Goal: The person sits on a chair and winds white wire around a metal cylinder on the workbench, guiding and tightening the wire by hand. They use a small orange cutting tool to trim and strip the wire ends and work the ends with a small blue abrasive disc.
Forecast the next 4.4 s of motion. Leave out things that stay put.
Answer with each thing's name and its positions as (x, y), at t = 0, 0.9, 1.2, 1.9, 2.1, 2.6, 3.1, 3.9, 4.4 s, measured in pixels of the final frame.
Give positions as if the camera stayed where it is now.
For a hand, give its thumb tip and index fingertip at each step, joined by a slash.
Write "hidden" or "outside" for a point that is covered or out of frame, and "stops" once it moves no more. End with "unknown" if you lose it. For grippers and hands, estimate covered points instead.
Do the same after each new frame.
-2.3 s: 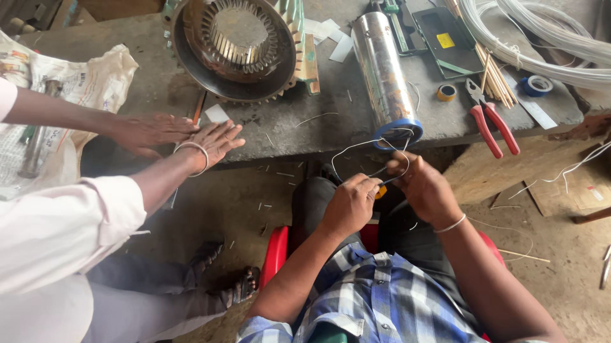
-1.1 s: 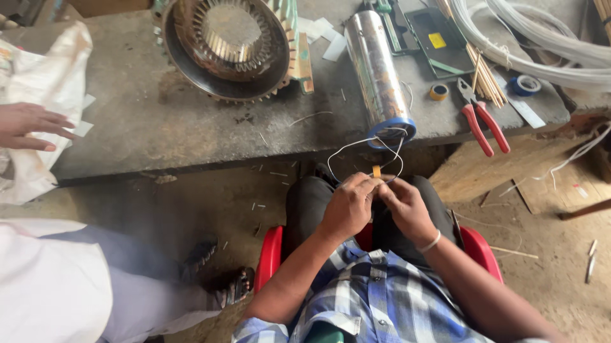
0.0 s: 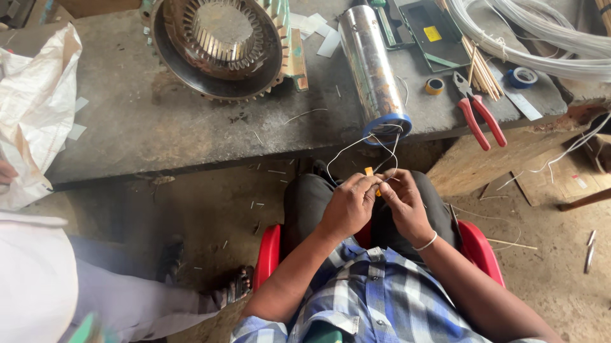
black tape strip with orange backing: (370, 175) (377, 172) (379, 189) (359, 160) (366, 170) (388, 190) (356, 163) (383, 188) (347, 157)
left hand: (377, 185)/(379, 178) (379, 187)/(378, 180) (374, 182)/(376, 178) (373, 186)/(372, 177) (377, 187)/(377, 183) (375, 178)/(372, 177) (373, 183)/(370, 178) (366, 173)/(364, 173) (368, 180)/(367, 173)
right hand: (383, 187)/(385, 174) (400, 167)/(391, 169) (385, 179)/(372, 174) (396, 161)/(380, 166) (389, 176)/(379, 175) (395, 193)/(390, 200) (398, 157)/(385, 172) (387, 189)/(384, 196) (390, 162)/(378, 176)

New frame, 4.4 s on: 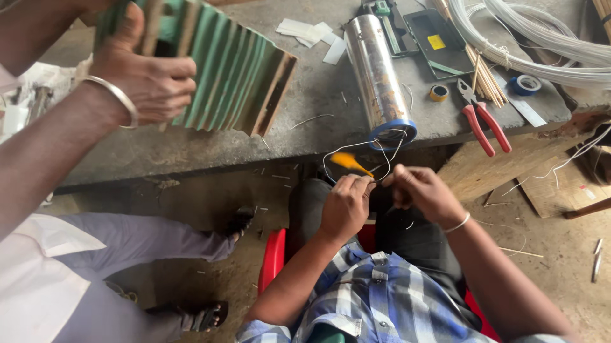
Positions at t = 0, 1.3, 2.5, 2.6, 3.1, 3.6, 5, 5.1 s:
black tape strip with orange backing: (351, 163) (376, 193) (379, 208) (367, 204) (361, 170) (368, 208) (392, 206) (360, 196)
white motor lead wires: (359, 168) (359, 170) (357, 164) (355, 165) (347, 160) (350, 163) (342, 159) (348, 163)
left hand: (372, 185)/(371, 178) (372, 191)/(374, 186) (368, 189)/(373, 183) (364, 185)/(367, 183) (364, 190)/(362, 181) (364, 185)/(365, 184) (342, 169)/(348, 172) (346, 178)/(351, 178)
right hand: (395, 168)/(382, 182) (384, 177)/(368, 175) (370, 188)/(361, 182) (370, 191)/(364, 194) (368, 170)/(361, 176) (359, 186)/(349, 182) (352, 224)/(355, 220) (356, 222)/(359, 217)

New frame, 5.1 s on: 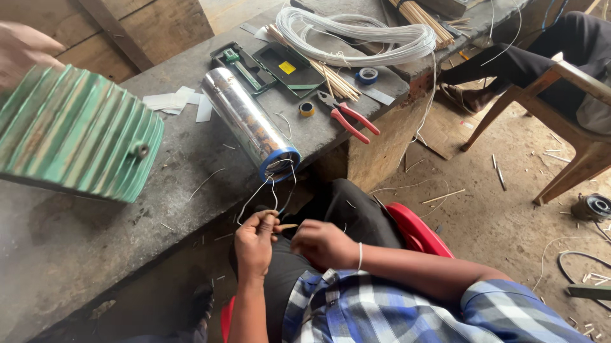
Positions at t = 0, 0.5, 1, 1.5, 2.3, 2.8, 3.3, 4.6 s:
black tape strip with orange backing: (287, 227) (341, 257) (339, 258) (341, 257) (337, 216) (333, 217) (330, 218) (349, 216)
white motor lead wires: (265, 201) (271, 203) (275, 211) (280, 207) (298, 201) (306, 186) (300, 185) (313, 183)
left hand: (270, 215)/(275, 213) (289, 217)/(289, 217) (249, 213)/(242, 203) (295, 243)/(289, 213) (314, 223)/(303, 216) (318, 216)/(317, 208) (316, 213)/(307, 207) (317, 207)/(312, 199)
right hand: (296, 252)/(296, 246) (330, 248)/(325, 244) (323, 251)/(319, 246) (329, 249)/(321, 244) (333, 224)/(331, 223) (331, 218)/(331, 219) (340, 192)/(335, 191) (329, 192)/(327, 190)

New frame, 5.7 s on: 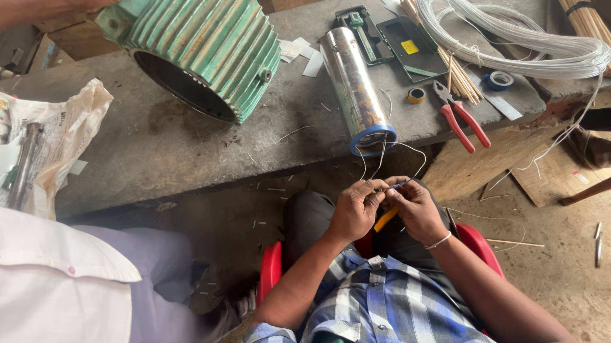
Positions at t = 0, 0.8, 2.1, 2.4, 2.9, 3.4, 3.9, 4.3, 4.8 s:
black tape strip with orange backing: (385, 219) (388, 175) hidden hidden (392, 218) (402, 198) (369, 176) (374, 180) (376, 182)
right hand: (390, 189)/(386, 184) (389, 177)/(388, 184) (389, 189)/(384, 182) (386, 192)/(382, 184) (390, 215)/(386, 216) (385, 180)/(385, 191) (414, 181)/(408, 179) (413, 173)/(408, 176) (412, 186)/(392, 180)

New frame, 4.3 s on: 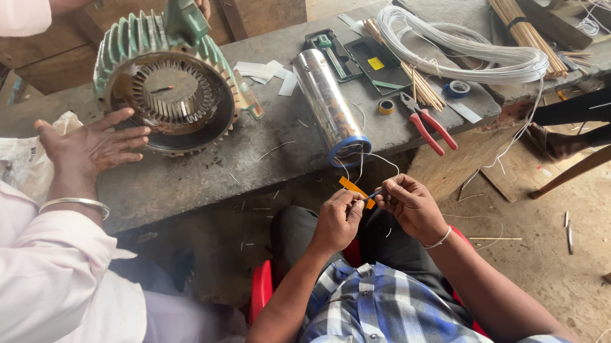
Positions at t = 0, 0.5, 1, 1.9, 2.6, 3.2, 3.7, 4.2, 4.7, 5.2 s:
black tape strip with orange backing: (356, 191) (358, 192) (380, 239) (349, 192) (378, 214) (350, 188) (385, 240) (375, 191) (371, 206) (370, 193)
left hand: (363, 199)/(363, 200) (371, 208)/(371, 205) (366, 203)/(365, 200) (374, 209)/(375, 204) (362, 201)/(361, 198) (364, 209)/(366, 200) (364, 206)/(367, 204) (364, 209)/(365, 199) (366, 206)/(369, 201) (369, 213)/(368, 204)
right hand: (392, 180)/(388, 183) (393, 192)/(373, 189) (387, 227)/(383, 229) (393, 195)/(383, 197) (386, 224)/(380, 225) (395, 191)/(385, 197) (378, 223)/(377, 227) (386, 185)/(373, 197) (373, 211)/(367, 210) (374, 192)/(373, 201)

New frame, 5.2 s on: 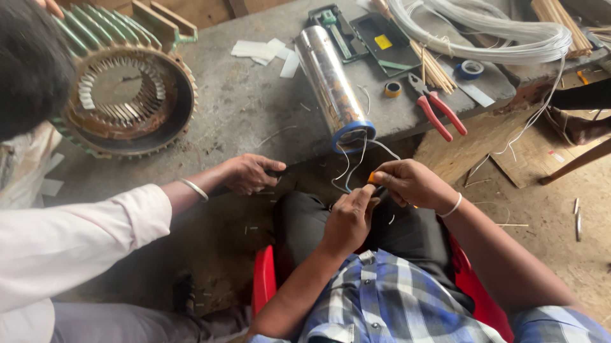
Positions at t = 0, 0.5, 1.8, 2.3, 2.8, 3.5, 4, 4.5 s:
black tape strip with orange backing: (373, 178) (362, 182) (387, 203) (372, 204) (384, 210) (380, 209) (386, 186) (378, 205)
right hand: (377, 178)/(376, 187) (390, 173)/(383, 179) (388, 191)/(379, 192) (390, 187)/(376, 178) (388, 209)/(385, 215) (381, 196)/(370, 186) (395, 189)/(386, 189) (389, 196)/(387, 191)

